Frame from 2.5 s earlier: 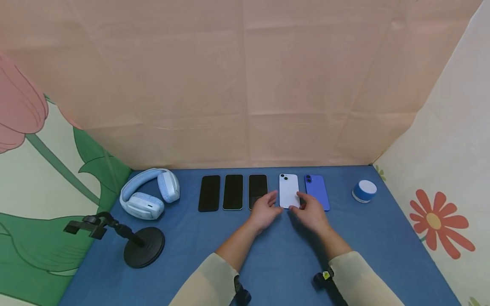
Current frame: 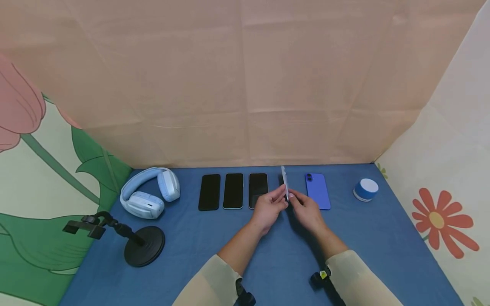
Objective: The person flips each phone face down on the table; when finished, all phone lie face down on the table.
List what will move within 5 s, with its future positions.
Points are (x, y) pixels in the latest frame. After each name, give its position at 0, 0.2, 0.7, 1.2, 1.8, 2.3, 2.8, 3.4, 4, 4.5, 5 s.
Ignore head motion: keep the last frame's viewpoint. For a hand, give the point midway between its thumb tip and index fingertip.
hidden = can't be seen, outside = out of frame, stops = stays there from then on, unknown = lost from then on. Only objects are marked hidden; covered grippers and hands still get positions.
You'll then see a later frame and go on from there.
left hand: (283, 193) (283, 193) (283, 193) (284, 194) (281, 197) (280, 200) (282, 202) (280, 202) (276, 203) stops
right hand: (287, 191) (286, 191) (286, 189) (288, 187) (293, 187) (296, 188) (297, 190) (295, 191) (289, 194) (287, 195) (287, 199)

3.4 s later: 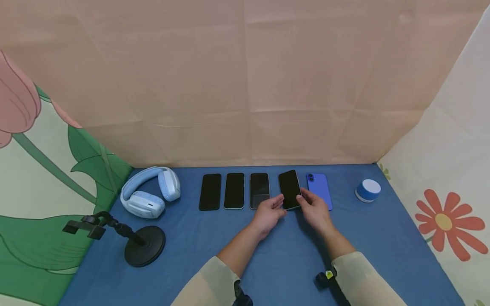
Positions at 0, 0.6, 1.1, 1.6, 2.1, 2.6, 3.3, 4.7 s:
left hand: (282, 203) (277, 203) (275, 203) (275, 203) (275, 203) (275, 203) (278, 199) (296, 202)
right hand: (297, 192) (291, 194) (288, 196) (289, 200) (289, 201) (289, 202) (290, 200) (321, 201)

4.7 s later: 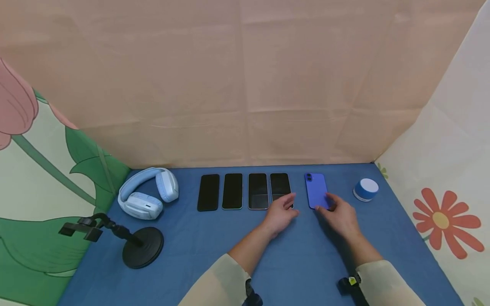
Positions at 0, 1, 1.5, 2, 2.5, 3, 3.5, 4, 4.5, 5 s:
royal blue smartphone: (317, 190) (317, 190) (317, 190) (317, 189) (315, 187) (314, 186) (313, 185) (310, 185) (307, 184) (305, 183)
left hand: (294, 202) (309, 205) (311, 206) (310, 207) (310, 207) (308, 204) (306, 195) (306, 181) (303, 178) (299, 178)
right hand: (319, 201) (321, 201) (323, 200) (324, 198) (322, 195) (322, 194) (319, 192) (314, 191) (308, 191) (307, 189)

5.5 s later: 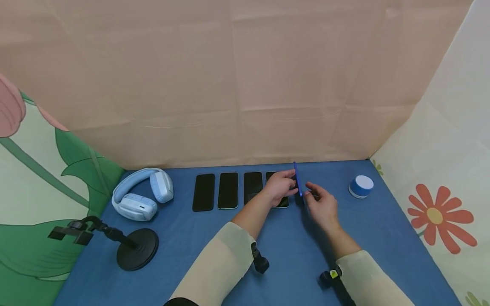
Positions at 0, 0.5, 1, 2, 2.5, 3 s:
left hand: (292, 177) (287, 179) (283, 182) (288, 188) stops

